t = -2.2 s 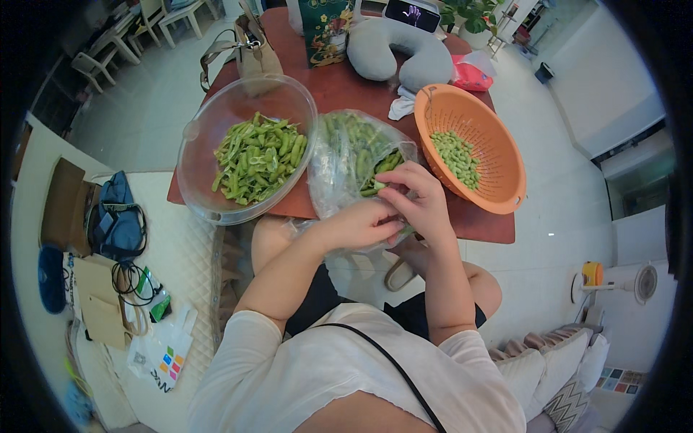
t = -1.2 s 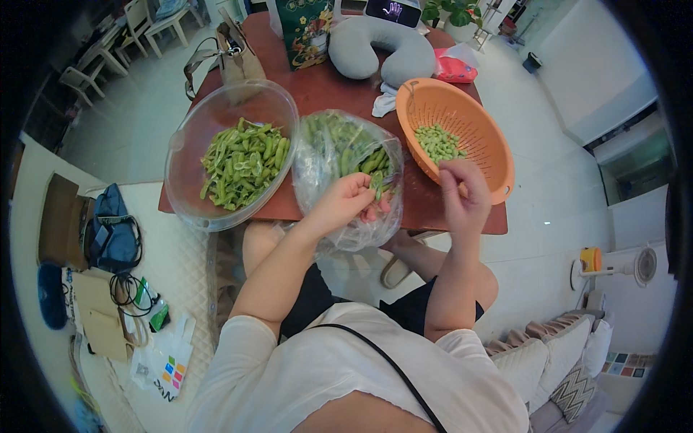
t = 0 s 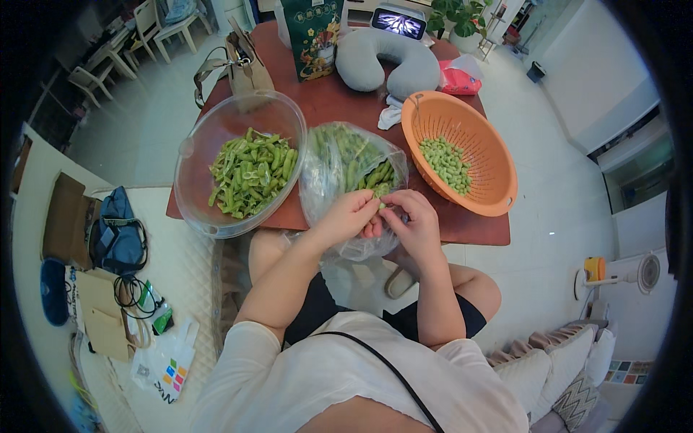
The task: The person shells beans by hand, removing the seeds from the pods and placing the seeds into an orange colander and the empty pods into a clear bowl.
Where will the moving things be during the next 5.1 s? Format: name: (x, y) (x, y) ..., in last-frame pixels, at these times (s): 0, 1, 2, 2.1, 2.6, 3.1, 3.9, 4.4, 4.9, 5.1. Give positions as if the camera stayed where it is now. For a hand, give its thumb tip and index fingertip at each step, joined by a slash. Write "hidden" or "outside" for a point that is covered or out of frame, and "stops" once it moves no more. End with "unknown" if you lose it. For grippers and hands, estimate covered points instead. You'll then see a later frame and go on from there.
clear plastic bag of bean pods: (351, 179) (351, 179) (351, 179) (351, 179) (351, 179) (351, 179) (352, 192) (349, 193) (349, 196) (336, 203)
green bean pod: (380, 200) (385, 202) (382, 196) (382, 193) (385, 196) (381, 194) (318, 167) (240, 152) hidden hidden
shelled green bean: hidden (389, 204) (388, 200) (390, 199) (473, 172) hidden hidden hidden hidden hidden
left hand: (378, 202)/(380, 212) (385, 203)/(384, 212) (381, 200)/(385, 208) (381, 200)/(385, 207) (383, 205)/(388, 209) (379, 201)/(384, 209) (321, 180)/(314, 176) (248, 150)/(235, 149) outside unknown
right hand: (385, 212)/(388, 200) (387, 211)/(387, 198) (389, 206)/(390, 196) (390, 205)/(391, 196) (470, 180)/(478, 169) (399, 197)/(396, 189) (392, 183)/(386, 180) (391, 182)/(386, 179) (387, 183)/(378, 174) (355, 156)/(339, 141)

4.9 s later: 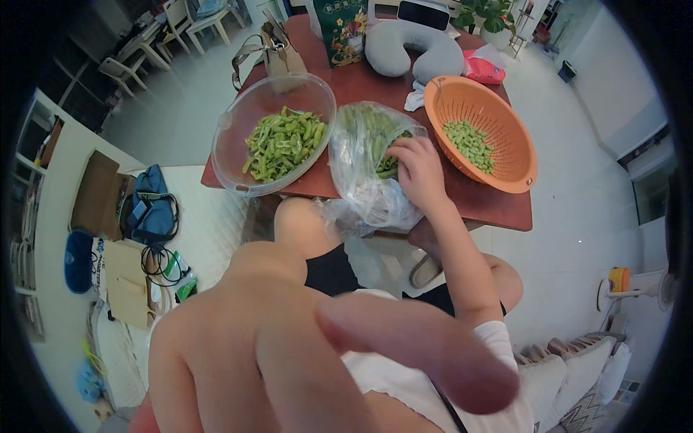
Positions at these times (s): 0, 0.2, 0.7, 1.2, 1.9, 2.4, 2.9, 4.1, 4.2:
clear plastic bag of bean pods: (374, 168) (361, 172) (372, 148) (378, 148) stops
left hand: (162, 401)/(226, 428) (111, 391)/(154, 423) (405, 170)/(406, 166) (398, 171)/(402, 159) (401, 180)/(404, 170) (396, 169)/(393, 163) (395, 170)/(396, 159) (398, 175)/(402, 167) (398, 175)/(401, 167)
right hand: (412, 161)/(404, 152) (381, 133)/(366, 118) (396, 155)/(402, 149) (410, 169)/(420, 168) (408, 169)/(415, 177) (410, 157)/(410, 159) (416, 189)/(421, 182) (484, 152)/(496, 140) (485, 150)/(496, 137)

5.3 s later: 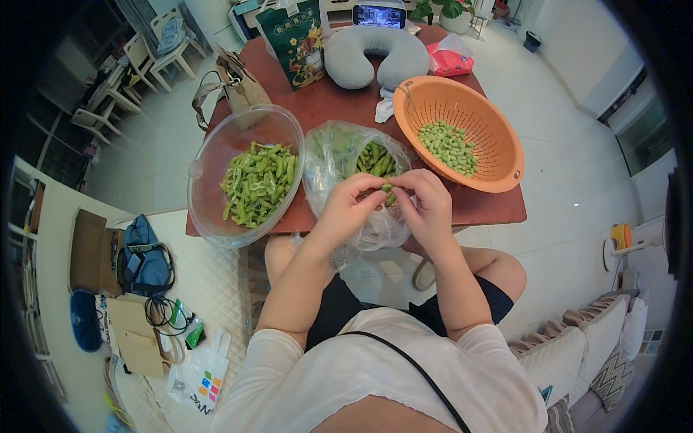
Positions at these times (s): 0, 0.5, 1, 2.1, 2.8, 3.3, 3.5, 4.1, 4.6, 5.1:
green bean pod: (387, 188) (365, 172) hidden (385, 185) stops
left hand: (383, 195)/(387, 188) (361, 170)/(376, 167) (363, 173)/(374, 162) (382, 193)/(381, 185) (382, 194)/(380, 189) (385, 192)/(381, 193) (382, 186)/(379, 189) (378, 179)/(382, 186) (378, 176)/(383, 191) (378, 176)/(386, 186)
right hand: (396, 191)/(396, 182) (394, 194)/(398, 187) (312, 164)/(312, 136) (390, 183)/(391, 186) (388, 185)/(389, 185) (389, 186)/(391, 188) (388, 185)/(391, 188) (386, 179)/(386, 179) (390, 183)/(389, 184) (387, 180)/(385, 172)

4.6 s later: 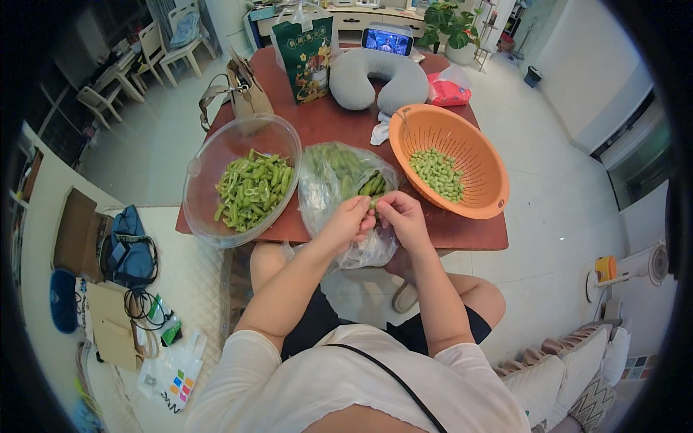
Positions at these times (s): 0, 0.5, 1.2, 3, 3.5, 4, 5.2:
left hand: (368, 196)/(371, 211) (368, 195)/(375, 206) (368, 193)/(375, 204) (371, 195)/(376, 209) (376, 197)/(379, 209) (372, 197)/(375, 198) (374, 210)/(373, 202)
right hand: (379, 204)/(378, 205) (376, 200)/(375, 193) (369, 196)/(365, 190) unknown

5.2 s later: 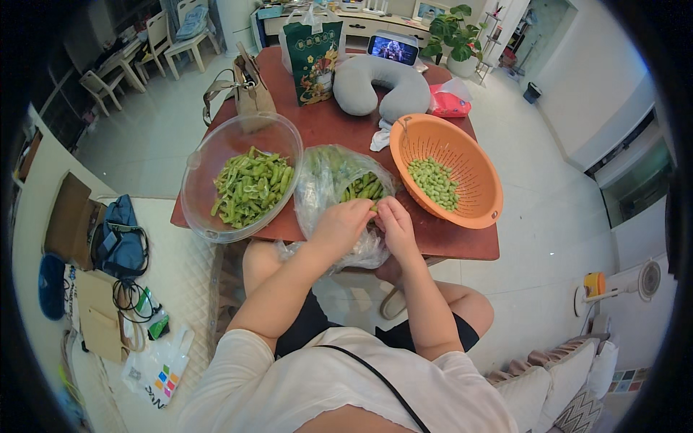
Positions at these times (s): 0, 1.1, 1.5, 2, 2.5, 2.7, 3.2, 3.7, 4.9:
left hand: (370, 215)/(369, 206) (364, 197)/(368, 207) (364, 197)/(371, 206) (373, 209)/(377, 219) (372, 209)/(375, 217) (370, 212)/(372, 213) (368, 218)/(365, 214) (369, 221)/(363, 220) (375, 214)/(379, 222)
right hand: (379, 206)/(375, 214) (368, 215)/(371, 210) (374, 211)/(376, 202) (379, 205)/(376, 205) (377, 207)/(372, 203) (377, 207)/(374, 202) (373, 211)/(373, 206) (374, 216)/(375, 211) (382, 207)/(377, 201)

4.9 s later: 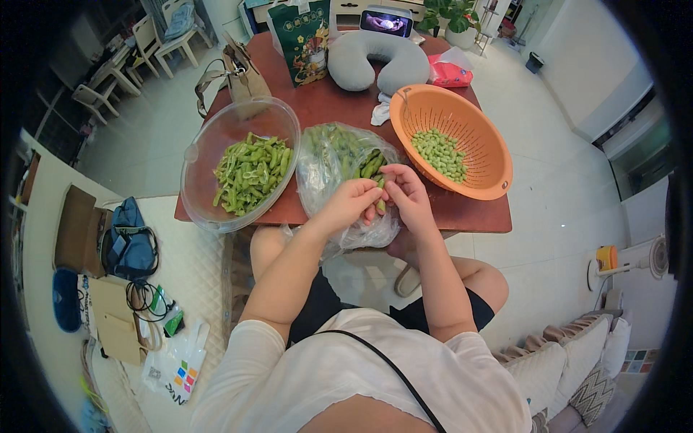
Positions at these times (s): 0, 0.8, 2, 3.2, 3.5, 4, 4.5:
left hand: (381, 190)/(386, 199) (372, 200)/(369, 196) (375, 189)/(375, 199) (374, 190)/(374, 201) (371, 191)/(365, 199) (370, 196)/(364, 199) (369, 195)/(368, 206)
right hand: (388, 183)/(383, 176) (378, 196)/(381, 191) (381, 189)/(384, 183) (378, 191)/(375, 185) (377, 191)/(375, 183) (377, 192)/(376, 184) (377, 197)/(374, 184)

